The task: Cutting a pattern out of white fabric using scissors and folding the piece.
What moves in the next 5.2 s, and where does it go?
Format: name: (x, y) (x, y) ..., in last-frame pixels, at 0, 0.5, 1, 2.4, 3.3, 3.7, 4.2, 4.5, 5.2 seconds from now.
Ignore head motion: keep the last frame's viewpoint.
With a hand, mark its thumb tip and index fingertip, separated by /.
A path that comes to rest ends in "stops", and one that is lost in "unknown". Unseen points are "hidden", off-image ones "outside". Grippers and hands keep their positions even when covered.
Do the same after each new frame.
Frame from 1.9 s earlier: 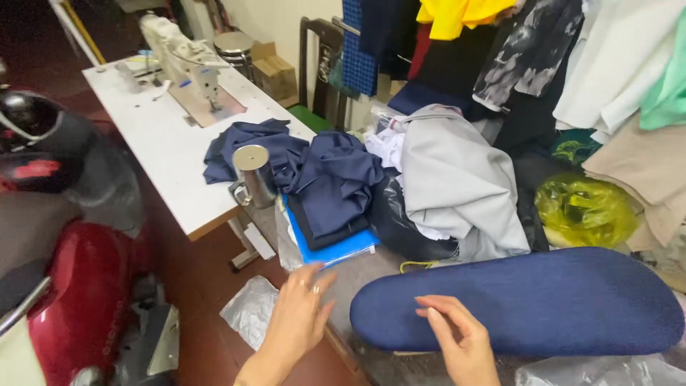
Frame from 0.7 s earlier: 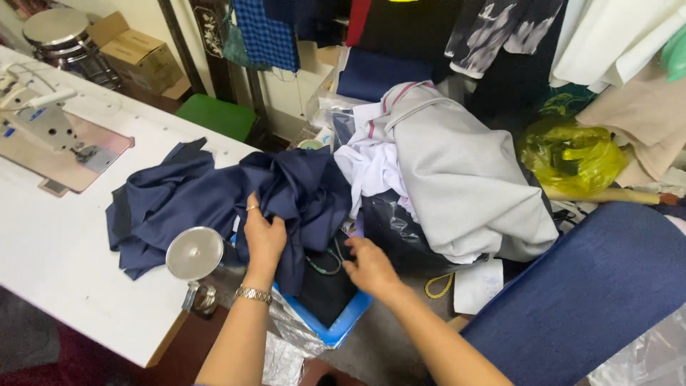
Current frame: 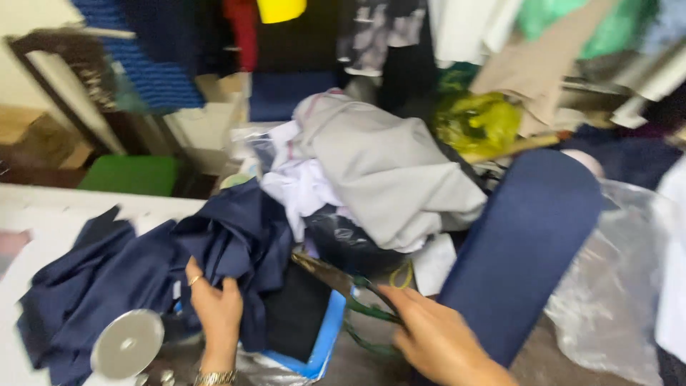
large green-handled scissors: (354, 292) outside outside outside outside outside outside outside outside
navy blue fabric: (223, 249) (276, 250) hidden hidden hidden hidden hidden hidden hidden
left hand: (225, 277)/(193, 255) (304, 319)/(296, 283) (437, 300)/(447, 285) outside outside outside outside outside outside
right hand: (406, 334)/(380, 290) outside outside outside outside outside outside outside outside

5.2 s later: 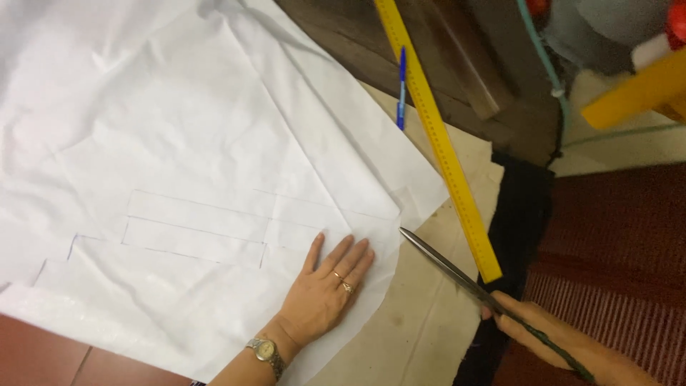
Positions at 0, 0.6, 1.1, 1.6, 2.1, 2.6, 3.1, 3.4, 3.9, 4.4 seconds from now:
large green-handled scissors: (488, 299) (489, 261) (507, 260) (511, 258) (487, 251) (486, 249) (472, 246) stops
right hand: (497, 318)/(475, 317) (500, 276)/(480, 278) (536, 276)/(508, 258) (530, 275)/(508, 268) (498, 266)/(483, 271) (498, 267)/(490, 271) (484, 262)/(475, 269) (482, 265)/(478, 270) (480, 265)/(477, 268) (477, 264)/(483, 269)

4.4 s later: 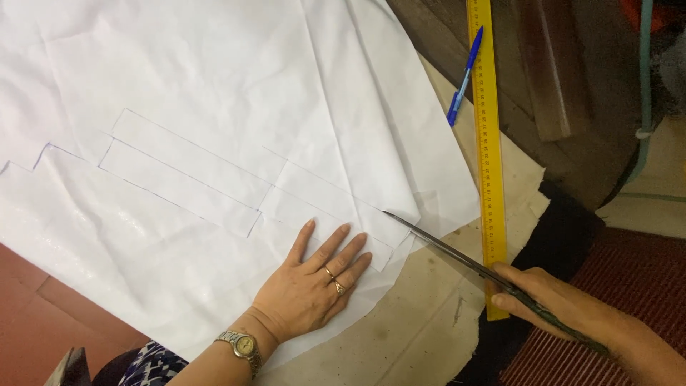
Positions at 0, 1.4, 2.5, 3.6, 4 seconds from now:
large green-handled scissors: (489, 276) (495, 280) (464, 261) stops
left hand: (356, 288)/(371, 256) (354, 290)/(369, 256) (353, 286)/(368, 253) (348, 253)/(357, 213) (348, 253)/(356, 213)
right hand: (488, 297)/(492, 304) (509, 304)/(486, 276) (469, 283)/(462, 288) (468, 282)/(473, 286) (468, 283)/(476, 286)

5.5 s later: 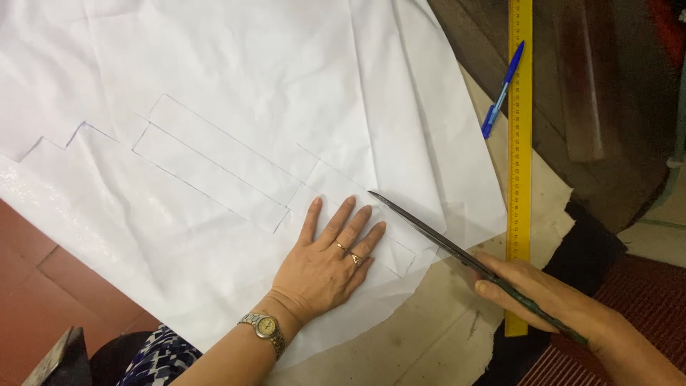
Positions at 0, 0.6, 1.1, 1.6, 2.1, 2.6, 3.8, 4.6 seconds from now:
large green-handled scissors: (472, 263) (473, 266) (454, 251) (453, 253) (448, 248) (439, 243) (430, 228) (473, 277)
left hand: (373, 260)/(385, 224) (373, 259)/(383, 222) (371, 260)/(377, 227) (371, 259)/(376, 228) (323, 225)/(330, 191) (323, 222)/(329, 190) (324, 222)/(327, 189) (318, 226)/(321, 194)
right hand: (472, 283)/(451, 265) (476, 285)/(454, 257) (456, 275)/(461, 281) (453, 272)/(463, 282) (449, 269)/(439, 258) (439, 262)/(445, 273) (429, 249)/(441, 256) (455, 300)/(471, 307)

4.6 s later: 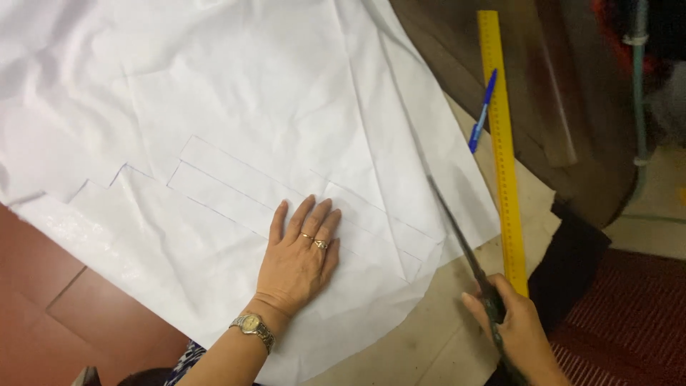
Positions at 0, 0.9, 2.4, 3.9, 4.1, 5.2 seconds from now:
large green-handled scissors: (478, 277) (410, 324) (313, 364) (393, 305) stops
left hand: (336, 239)/(337, 211) (294, 256)/(285, 226) (282, 237)/(283, 230) (271, 239)/(281, 228) stops
right hand: (464, 300)/(479, 305) (395, 340)/(398, 350) outside/(302, 376) (389, 328)/(393, 335) stops

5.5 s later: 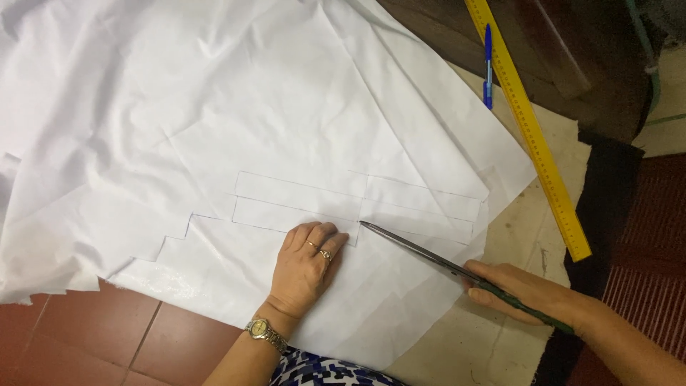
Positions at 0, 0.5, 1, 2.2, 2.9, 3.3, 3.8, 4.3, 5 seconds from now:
large green-handled scissors: (461, 271) (448, 289) (367, 317) (354, 285) (351, 285) (351, 285) (351, 285) (352, 278) (368, 307)
right hand: (468, 293)/(469, 298) (455, 312)/(444, 298) (372, 344)/(345, 346) (347, 311)/(331, 317) (345, 311)/(324, 319) (347, 309)/(326, 321) (346, 308)/(329, 323) (349, 298)/(329, 318) (365, 334)/(349, 355)

